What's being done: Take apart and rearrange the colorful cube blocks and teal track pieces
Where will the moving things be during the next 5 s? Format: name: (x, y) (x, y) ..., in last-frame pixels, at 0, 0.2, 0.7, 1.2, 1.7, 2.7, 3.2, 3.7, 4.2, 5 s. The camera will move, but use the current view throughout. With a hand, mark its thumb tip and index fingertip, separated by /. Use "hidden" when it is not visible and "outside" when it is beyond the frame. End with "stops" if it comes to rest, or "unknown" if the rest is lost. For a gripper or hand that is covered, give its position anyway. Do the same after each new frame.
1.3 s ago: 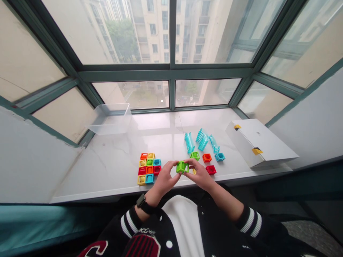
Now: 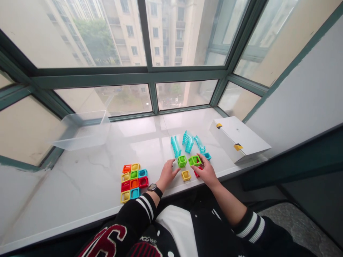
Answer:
green cube block: (195, 161) (194, 159) (183, 156) stops
red cube block: (144, 182) (144, 182) (144, 182) (144, 182) (144, 182) (144, 182) (144, 182) (144, 182) (144, 182) (159, 180)
left hand: (179, 169)/(176, 160) (180, 169)/(177, 159) (179, 168)/(179, 160) (179, 167)/(179, 160) (178, 167)/(178, 160) (179, 167)/(178, 160) (177, 168)/(176, 159) (134, 176)/(132, 170) (139, 181)/(137, 174) (153, 180)/(157, 172)
right hand: (192, 165)/(196, 154) (190, 164)/(194, 153) (182, 160)/(184, 150) (180, 162)/(182, 153) (179, 163)/(181, 157) (180, 163)/(182, 158) (180, 163)/(182, 157) (180, 163)/(182, 157) (183, 163)/(187, 152) (163, 190)/(158, 184)

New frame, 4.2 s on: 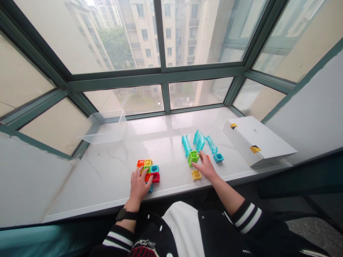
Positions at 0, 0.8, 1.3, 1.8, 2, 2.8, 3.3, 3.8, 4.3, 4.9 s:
red cube block: (155, 177) (169, 176) (173, 172) (174, 171) (173, 173) (172, 174) (174, 174) (177, 173) (195, 173) (212, 171)
left hand: (151, 175)/(149, 169) (164, 175)/(168, 169) (161, 175)/(166, 168) (168, 174)/(167, 165) (171, 177)/(169, 166) (175, 179)/(170, 171) (175, 180)/(172, 172) (175, 180)/(173, 171) (173, 176)/(173, 169) (168, 174)/(169, 169)
right hand: (193, 162)/(198, 151) (173, 186)/(168, 180) (175, 180)/(175, 175) (176, 178)/(177, 174) (176, 180)/(176, 174) (174, 183)/(173, 167) (175, 181)/(173, 166) (174, 182)/(175, 164) (192, 181)/(193, 166) (210, 174)/(213, 164)

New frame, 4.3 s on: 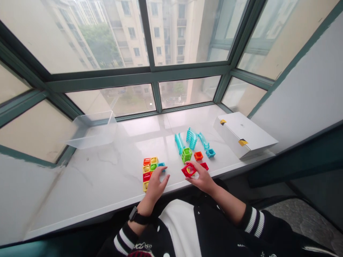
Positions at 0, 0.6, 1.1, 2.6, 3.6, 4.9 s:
red cube block: (189, 170) (205, 166) stops
left hand: (168, 175)/(167, 168) (163, 173)/(163, 168) (162, 173)/(163, 168) (162, 173)/(163, 168) (162, 173)/(163, 168) (149, 177)/(149, 170)
right hand: (186, 177)/(186, 163) (204, 169)/(206, 160) (201, 170)/(204, 163) (201, 169)/(203, 163) (201, 170)/(203, 162) (165, 185)/(158, 177)

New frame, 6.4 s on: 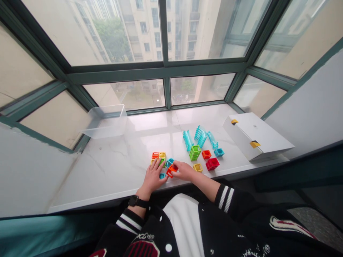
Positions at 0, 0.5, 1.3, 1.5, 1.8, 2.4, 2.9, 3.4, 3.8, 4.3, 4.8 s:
orange cube block: (172, 171) (172, 171) (176, 160) (175, 162) (176, 163) (201, 156) (214, 147) (207, 151) stops
left hand: (166, 175)/(165, 162) (165, 176)/(167, 163) (171, 171)/(168, 158) (175, 170)/(171, 158) (176, 171)/(171, 161) (191, 171)/(190, 158) (207, 163)/(206, 157) (208, 161)/(208, 155) (206, 159)/(205, 154) (208, 158)/(204, 152) (208, 155)/(204, 152)
right hand: (172, 173)/(173, 170) (173, 172)/(168, 168) (178, 166)/(177, 155) (178, 167)/(176, 156) (178, 169)/(176, 156) (200, 162)/(201, 147) (212, 151)/(211, 142) (204, 154)/(203, 147) (208, 148)/(205, 148) stops

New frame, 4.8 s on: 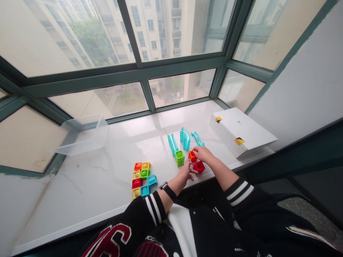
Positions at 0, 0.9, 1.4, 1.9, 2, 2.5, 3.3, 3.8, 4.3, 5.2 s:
left hand: (194, 159)/(191, 155) (193, 160)/(189, 154) (193, 162)/(191, 155) (192, 163)/(191, 159) (189, 166)/(190, 162) (138, 178)/(146, 170) (124, 188)/(129, 179) (127, 185)/(131, 177) (131, 186)/(131, 179) (147, 180)/(149, 173)
right hand: (194, 151)/(192, 152) (194, 151)/(192, 152) (194, 152)/(193, 153) (195, 152)/(194, 153) (195, 152)/(193, 153) (194, 151)/(192, 150) (200, 149)/(197, 147) (199, 169)/(197, 163) (201, 164)/(199, 158) (157, 183)/(155, 176)

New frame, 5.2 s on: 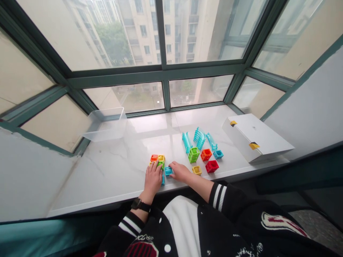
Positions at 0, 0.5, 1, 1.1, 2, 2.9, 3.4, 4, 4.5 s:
teal cube block: (168, 171) (175, 165) (176, 167) (176, 167) (193, 162) (225, 151) (221, 150) stops
left hand: (161, 171)/(163, 165) (167, 171)/(166, 161) (176, 174)/(173, 163) (177, 175)/(174, 163) (173, 169)/(173, 163) (165, 168)/(167, 165) stops
right hand: (170, 175)/(169, 168) (177, 172)/(178, 162) (179, 173)/(177, 162) (179, 173)/(176, 161) (190, 170)/(190, 154) (222, 154)/(225, 147) (217, 154)/(220, 147) (215, 156)/(218, 151) (215, 155)/(218, 150)

